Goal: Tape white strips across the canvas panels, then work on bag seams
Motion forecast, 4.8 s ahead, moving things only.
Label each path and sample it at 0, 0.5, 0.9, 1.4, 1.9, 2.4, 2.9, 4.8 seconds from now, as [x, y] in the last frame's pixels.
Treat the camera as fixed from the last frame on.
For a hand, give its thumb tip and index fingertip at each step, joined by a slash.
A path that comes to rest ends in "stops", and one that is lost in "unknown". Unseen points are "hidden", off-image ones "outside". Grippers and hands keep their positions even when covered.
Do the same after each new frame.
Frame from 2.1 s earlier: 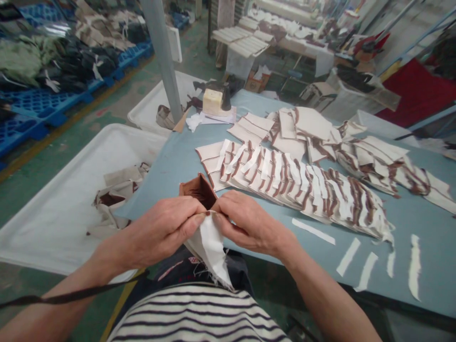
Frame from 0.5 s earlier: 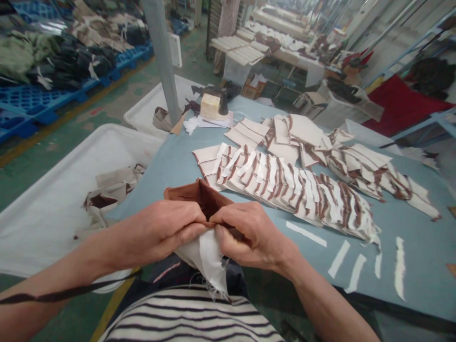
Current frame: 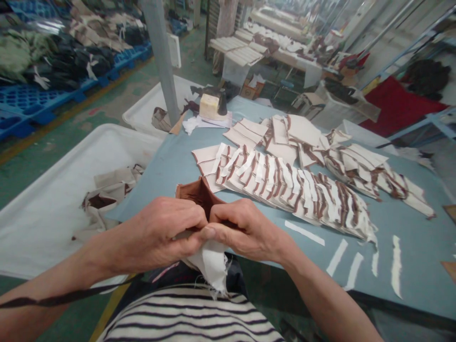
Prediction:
cream canvas bag with brown lining: [203, 233] [214, 259] [205, 261] [202, 268] [210, 278] [201, 277] [206, 262] [182, 172]
left hand: [205, 225]/[189, 243] [206, 209]/[186, 220] [186, 185]/[189, 220] [214, 224]/[186, 232] [209, 227]/[192, 242] [201, 226]/[196, 239] [202, 208]/[196, 223] [169, 152]/[169, 166]
right hand: [197, 230]/[225, 239] [232, 221]/[254, 235] [232, 194]/[246, 211] [222, 201]/[226, 215] [229, 226]/[217, 207] [203, 234]/[215, 226] [206, 205]/[217, 213] [219, 156]/[218, 161]

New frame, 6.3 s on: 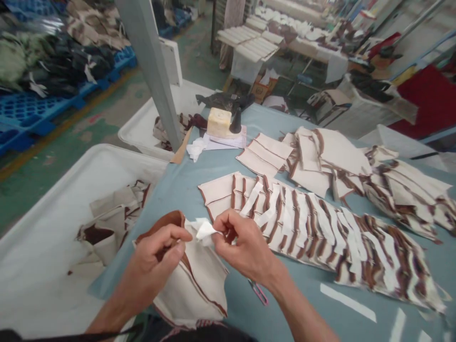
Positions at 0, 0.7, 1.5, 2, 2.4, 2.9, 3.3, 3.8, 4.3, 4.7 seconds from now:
cream canvas bag with brown lining: [187, 274] outside outside hidden hidden outside outside outside outside outside
white fabric strip: [204, 231] [233, 337] outside outside outside outside outside outside outside outside
left hand: [185, 241]/[187, 243] outside outside outside outside outside outside outside outside outside
right hand: [216, 237]/[217, 234] outside outside unknown

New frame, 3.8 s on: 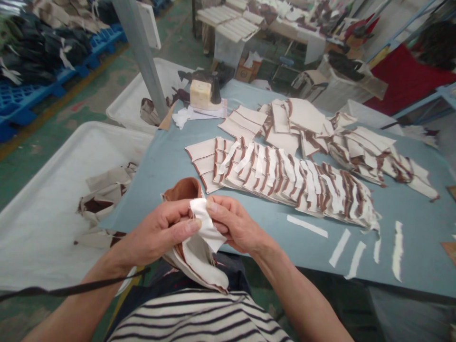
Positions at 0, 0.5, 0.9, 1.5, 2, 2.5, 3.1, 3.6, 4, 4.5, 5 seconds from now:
cream canvas bag with brown lining: [192, 245] [189, 246] [187, 249] [186, 250] [181, 243] [179, 242] [180, 240] [174, 235] [163, 225] [166, 225] [174, 226]
white fabric strip: [204, 220] [196, 213] [196, 218] [194, 221] [191, 202] [189, 207] [188, 207] [195, 206] [186, 213] [185, 212] [184, 206]
left hand: [205, 224]/[211, 225] [196, 223]/[199, 227] [200, 226]/[202, 231] [194, 231]/[193, 236] [187, 211]/[175, 228] [183, 215]/[172, 232] [180, 214]/[176, 232] [168, 210]/[166, 223] [176, 233]/[175, 237] [162, 218]/[168, 222] [175, 194]/[177, 207]
right hand: [202, 201]/[210, 220] [192, 221]/[208, 223] [189, 228]/[209, 230] [204, 220]/[208, 224] [183, 201]/[199, 205] [169, 222]/[198, 214] [188, 209]/[186, 209] [204, 187]/[201, 203] [188, 211]/[193, 228] [192, 202]/[194, 215] [180, 196]/[187, 205]

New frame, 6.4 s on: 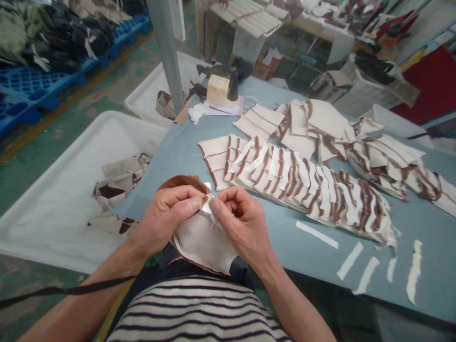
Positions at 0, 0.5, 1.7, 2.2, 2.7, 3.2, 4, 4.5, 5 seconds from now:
cream canvas bag with brown lining: [199, 233] [199, 232] [202, 247] [200, 259] [200, 264] [202, 259] [208, 263] stops
white fabric strip: [209, 209] [210, 217] [216, 238] [214, 249] [205, 277] [203, 272] [216, 284] [224, 290] outside
left hand: [202, 201]/[204, 211] [199, 211]/[205, 217] [201, 228]/[207, 227] [197, 234]/[206, 238] [184, 246]/[213, 255] [190, 248]/[207, 248] [209, 252]/[195, 265] [212, 260]/[202, 280] unknown
right hand: [208, 201]/[215, 208] [205, 205]/[214, 213] [217, 224]/[223, 222] [210, 235]/[216, 234] [207, 256]/[208, 250] [212, 255]/[210, 248] [224, 258]/[213, 265] [217, 275]/[227, 260] outside/[237, 341]

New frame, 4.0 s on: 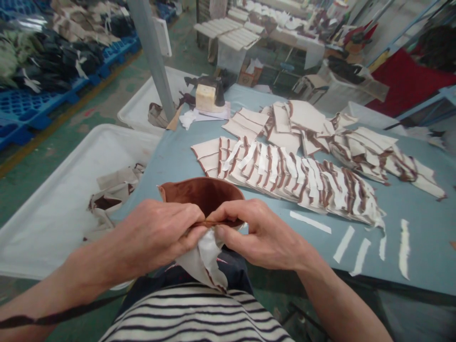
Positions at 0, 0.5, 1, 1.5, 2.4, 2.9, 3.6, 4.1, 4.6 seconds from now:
cream canvas bag with brown lining: [201, 233] [199, 231] [196, 216] [202, 225] [201, 225] [194, 233] [198, 240] [198, 242] [194, 235]
white fabric strip: [209, 249] [214, 247] [222, 280] [236, 240] hidden hidden hidden hidden hidden
right hand: [215, 228]/[206, 235] [206, 228]/[218, 230] [228, 254]/[221, 268] [225, 210]/[246, 228] [218, 185]/[216, 189] [200, 200]/[209, 200] [210, 203]/[208, 213] [214, 199]/[213, 212] [208, 198]/[210, 205]

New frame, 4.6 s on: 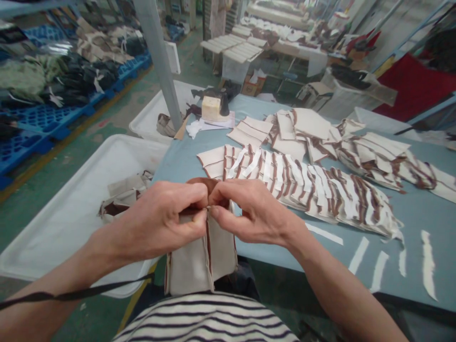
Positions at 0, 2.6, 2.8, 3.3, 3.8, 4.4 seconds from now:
cream canvas bag with brown lining: [202, 245] [218, 222] [209, 228] [201, 224] [182, 242] [190, 253]
left hand: [194, 209]/[189, 223] [205, 198]/[211, 203] [211, 197]/[213, 209] [188, 158]/[179, 196] [202, 205]/[189, 213] [195, 198]/[189, 213]
right hand: [214, 208]/[217, 215] [238, 205]/[219, 206] [215, 199]/[231, 210] [237, 190]/[246, 205] [215, 189]/[214, 201] [199, 215]/[204, 196]

